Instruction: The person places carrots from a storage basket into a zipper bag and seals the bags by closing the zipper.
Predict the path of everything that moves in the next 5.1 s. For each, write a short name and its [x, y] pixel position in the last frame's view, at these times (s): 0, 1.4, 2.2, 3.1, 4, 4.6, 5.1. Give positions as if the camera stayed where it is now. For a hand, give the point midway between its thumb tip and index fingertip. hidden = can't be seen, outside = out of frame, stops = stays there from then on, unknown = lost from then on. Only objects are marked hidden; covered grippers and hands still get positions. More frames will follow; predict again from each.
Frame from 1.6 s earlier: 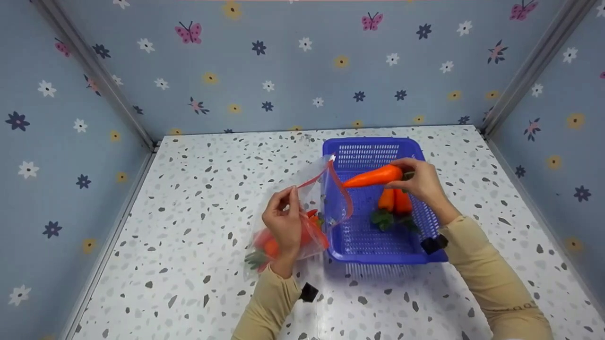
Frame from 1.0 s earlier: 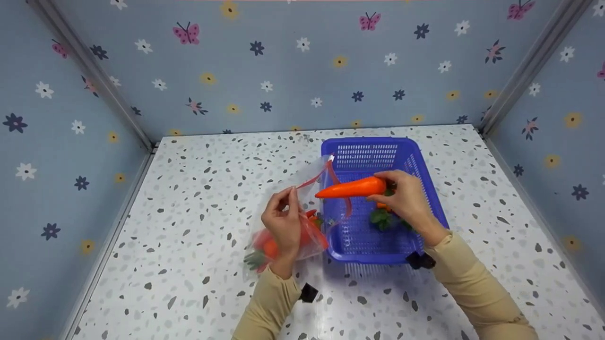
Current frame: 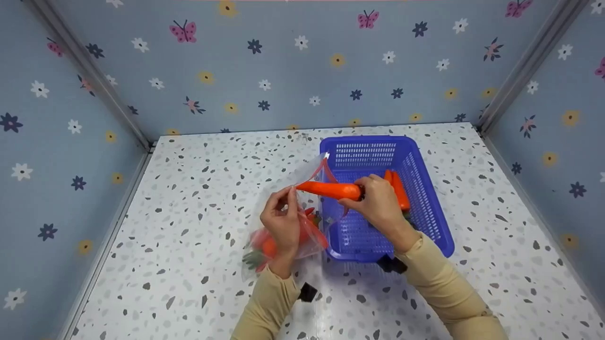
orange carrot with green leaves: [388, 178] [388, 178] [388, 178] [383, 191] [376, 190] [372, 187] [370, 178]
right hand: [340, 190] [331, 173] [361, 160] [378, 181] [367, 192] [372, 184] [369, 181]

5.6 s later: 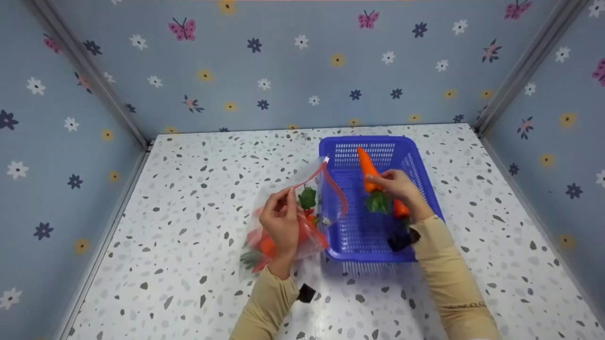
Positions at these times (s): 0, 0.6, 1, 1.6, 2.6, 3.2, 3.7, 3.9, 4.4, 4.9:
orange carrot with green leaves: [369, 171] [366, 179] [363, 195] [337, 208] [318, 194] [307, 199] stops
right hand: [365, 176] [366, 184] [366, 202] [341, 210] [318, 191] [317, 188] [333, 173] [340, 166] [355, 160] [374, 162]

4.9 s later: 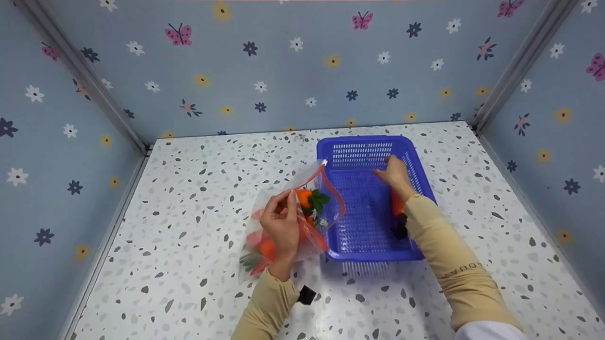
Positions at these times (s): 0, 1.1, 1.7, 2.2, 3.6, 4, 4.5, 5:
orange carrot with green leaves: [397, 201] [390, 198] [388, 198] [388, 195] [357, 196] [345, 204] [327, 206] [315, 204]
right hand: [371, 162] [376, 186] [379, 190] [378, 184] [348, 188] [333, 197] [314, 196] [304, 188]

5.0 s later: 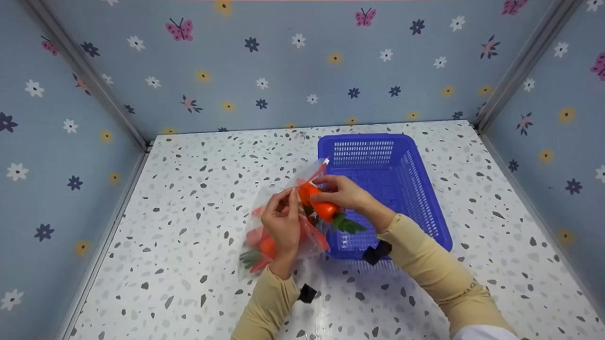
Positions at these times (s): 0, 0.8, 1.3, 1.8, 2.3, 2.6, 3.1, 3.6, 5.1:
clear zipper bag with red seal: [297, 215] [296, 214] [297, 213] [296, 210] [296, 209] [293, 207] [288, 204] [278, 201] [267, 200]
orange carrot with green leaves: [319, 202] [302, 204] hidden hidden hidden hidden hidden hidden hidden
left hand: [289, 186] [285, 185] [280, 181] [274, 174] [271, 165] [266, 161] [257, 155] [254, 157] [313, 161]
right hand: [305, 186] [306, 191] [322, 172] [327, 163] [321, 160] [318, 164] [319, 169] [319, 166] [316, 162]

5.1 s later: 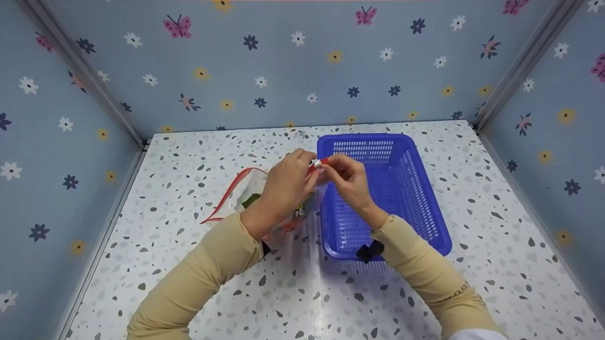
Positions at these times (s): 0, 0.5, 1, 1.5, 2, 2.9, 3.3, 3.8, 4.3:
clear zipper bag with red seal: [267, 200] [267, 199] [266, 200] [276, 198] [284, 196] [287, 194] [286, 195] [286, 191] hidden
left hand: [313, 161] [311, 162] [305, 165] [293, 169] [275, 172] [240, 179] [224, 183] [222, 174] unknown
right hand: [315, 162] [315, 162] [313, 160] [324, 150] [329, 146] [336, 147] [338, 147] [345, 147] unknown

